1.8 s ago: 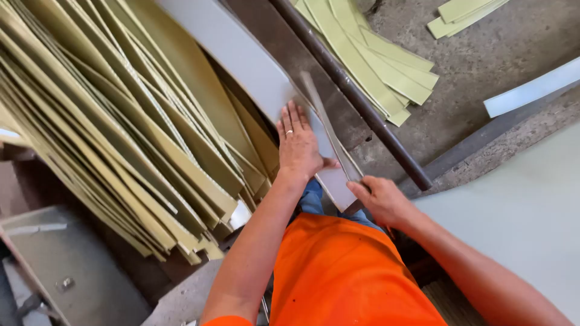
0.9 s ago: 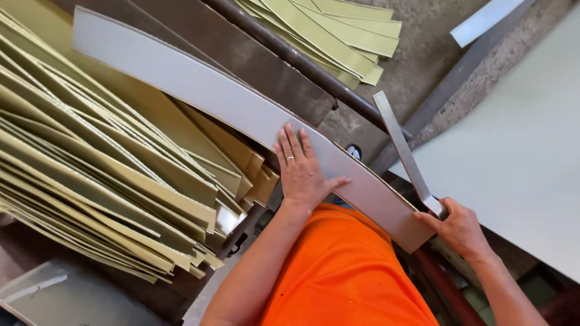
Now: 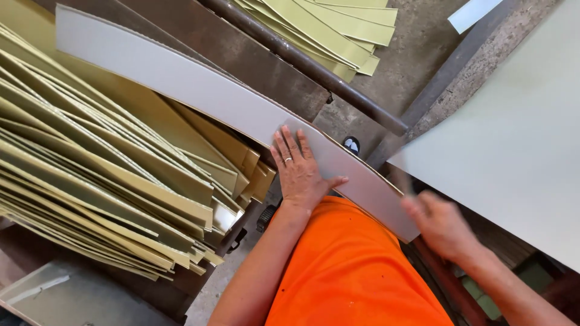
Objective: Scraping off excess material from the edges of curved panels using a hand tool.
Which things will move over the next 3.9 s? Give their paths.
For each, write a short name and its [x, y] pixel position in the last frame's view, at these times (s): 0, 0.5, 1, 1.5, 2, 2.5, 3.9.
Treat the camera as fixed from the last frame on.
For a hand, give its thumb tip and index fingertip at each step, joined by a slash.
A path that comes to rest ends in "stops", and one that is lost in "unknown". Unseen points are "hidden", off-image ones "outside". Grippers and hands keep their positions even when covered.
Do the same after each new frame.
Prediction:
curved grey sheet-metal strip: [245, 110] [248, 112] [257, 117] [261, 111] [264, 115] [302, 140] [303, 130]
flat metal bar hand tool: [399, 168] [377, 154] [388, 123] [406, 125] [342, 133] [394, 159] [365, 121]
left hand: [347, 180]/[296, 131] [346, 182]/[296, 131] [320, 154]/[260, 105] [322, 154]/[264, 103] [322, 155]/[264, 104] [321, 153]/[264, 104] [333, 141]/[271, 90]
right hand: [407, 202]/[421, 215] [408, 188]/[416, 200] [421, 164]/[429, 164] [411, 134]/[418, 154] [376, 160]/[398, 167] [407, 214]/[429, 210] [386, 170]/[411, 179]

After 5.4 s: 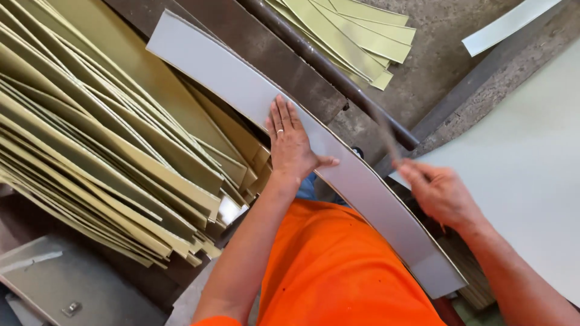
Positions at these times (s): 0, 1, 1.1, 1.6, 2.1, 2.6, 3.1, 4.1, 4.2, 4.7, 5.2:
curved grey sheet-metal strip: [322, 147] [314, 149] [315, 152] [350, 178] [362, 191] [355, 185] [354, 183] [371, 199] [370, 198] [366, 189] [368, 183]
flat metal bar hand tool: [391, 147] [385, 133] [334, 150] [407, 146] [448, 134] [405, 155] [420, 177] [384, 140] [393, 134] [358, 144] [392, 134]
left hand: [337, 163]/[285, 101] [316, 149]/[257, 92] [314, 149]/[258, 93] [325, 156]/[268, 102] [325, 157]/[290, 96] [326, 159]/[291, 99] [328, 158]/[293, 99] [312, 140]/[256, 90] [314, 138]/[260, 83] [316, 129]/[264, 72] [322, 134]/[269, 75]
right hand: [404, 172]/[397, 169] [379, 136]/[376, 143] [363, 164]/[366, 164] [394, 192]/[412, 196] [445, 188]/[442, 195] [419, 187]/[411, 194] [422, 198]/[419, 204] [399, 187]/[404, 185] [407, 186]/[409, 178] [399, 181]/[401, 185] [412, 160]/[414, 158]

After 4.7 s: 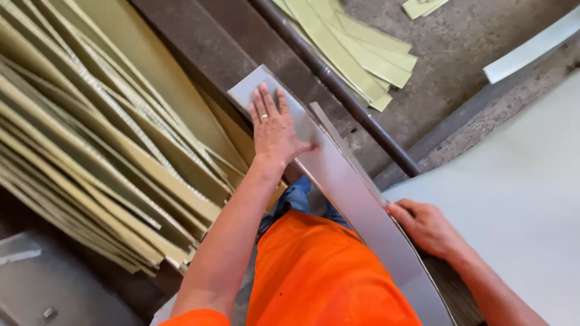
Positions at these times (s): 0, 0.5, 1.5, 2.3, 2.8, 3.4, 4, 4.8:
curved grey sheet-metal strip: [362, 213] [365, 208] [368, 211] [365, 213] [362, 211] [359, 208] [381, 199] [248, 70]
flat metal bar hand tool: [355, 168] [387, 161] [351, 164] [340, 144] [370, 126] [344, 113] [412, 157] [335, 125]
left hand: [318, 149]/[274, 88] [324, 154]/[279, 91] [323, 153]/[276, 89] [317, 151]/[268, 86] [316, 151]/[269, 88] [318, 150]/[271, 87] [335, 143]/[287, 85] [268, 89]/[265, 85]
right hand: [392, 207]/[392, 211] [405, 188]/[405, 186] [398, 173]/[400, 188] [389, 158]/[392, 175] [385, 145]/[387, 158] [372, 132]/[370, 141] [406, 201]/[430, 205] [368, 173]/[377, 172]

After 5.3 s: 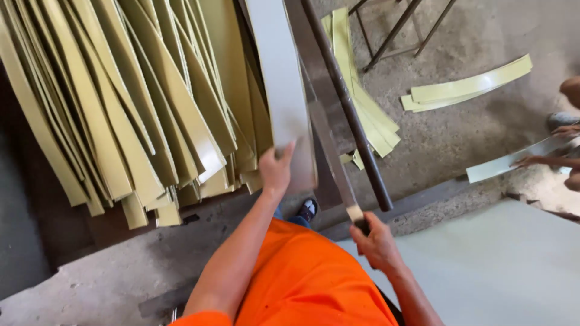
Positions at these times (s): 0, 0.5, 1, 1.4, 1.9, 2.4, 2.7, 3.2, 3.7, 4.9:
curved grey sheet-metal strip: [275, 50] [283, 63] [282, 63] [283, 65] [280, 58] [282, 63] [279, 59] [278, 57] [278, 47] [288, 72]
flat metal bar hand tool: [338, 172] [355, 132] [375, 126] [396, 136] [339, 161] [360, 139] [342, 153] [337, 156] [324, 120] [364, 90]
left hand: [294, 145]/[286, 152] [304, 122]/[288, 134] [303, 121]/[289, 133] [303, 119]/[289, 132] [304, 117]/[288, 130] [303, 117]/[290, 130] [303, 118]/[291, 127] [306, 124]/[283, 83] [310, 135]/[290, 85] [308, 129]/[280, 72]
right hand: [351, 227]/[354, 225] [356, 202]/[360, 211] [360, 200]/[363, 212] [374, 214]/[371, 227] [348, 212]/[357, 221] [357, 203]/[366, 216] [347, 201]/[358, 212] [348, 204]/[361, 216] [338, 164]/[352, 173] [359, 157]/[371, 175]

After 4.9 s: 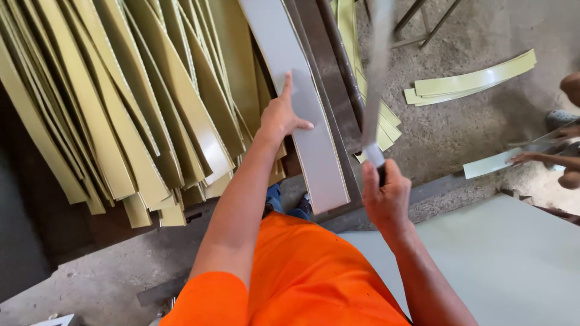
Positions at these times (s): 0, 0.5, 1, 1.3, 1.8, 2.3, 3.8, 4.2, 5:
curved grey sheet-metal strip: [292, 71] [292, 67] [291, 71] [290, 108] [294, 122] [296, 119] [303, 153] [307, 156] [310, 155]
flat metal bar hand tool: [374, 95] [368, 91] [337, 132] [332, 165] [377, 161] [331, 175] [324, 148] [331, 146] [370, 107]
left hand: [310, 130]/[283, 70] [309, 130]/[285, 70] [312, 139]/[290, 78] [314, 200]/[296, 140] [302, 159]/[280, 92] [303, 160]/[280, 92] [300, 147]/[274, 84] [302, 148]/[277, 86] [301, 121]/[272, 57]
right hand: [367, 164]/[377, 182] [353, 155]/[362, 167] [342, 180]/[354, 192] [336, 220]/[350, 232] [353, 222]/[357, 236] [331, 211]/[343, 223] [333, 194]/[347, 209] [337, 193]/[351, 207] [353, 175]/[361, 188]

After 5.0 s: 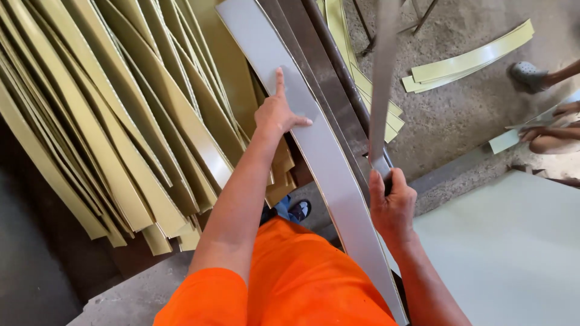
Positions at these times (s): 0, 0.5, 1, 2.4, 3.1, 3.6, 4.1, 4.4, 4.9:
curved grey sheet-metal strip: [324, 158] [322, 155] [321, 156] [324, 152] [324, 144] [323, 146] [325, 144] [323, 149] [323, 153]
flat metal bar hand tool: [381, 104] [337, 109] [320, 111] [314, 79] [300, 39] [292, 14] [304, 67] [325, 111] [367, 198]
left hand: [311, 127]/[274, 69] [309, 127]/[273, 69] [307, 122]/[272, 65] [292, 92]/[255, 31] [282, 78]/[242, 17] [282, 78]/[242, 18] [285, 78]/[243, 19] [285, 82]/[245, 23] [274, 61]/[247, 16]
right hand: [373, 173]/[382, 184] [346, 160]/[360, 170] [338, 155]/[353, 165] [334, 121]/[350, 133] [319, 85]/[333, 97] [306, 61]/[324, 76] [327, 110]/[344, 119] [344, 154]/[361, 164] [356, 258]/[382, 240]

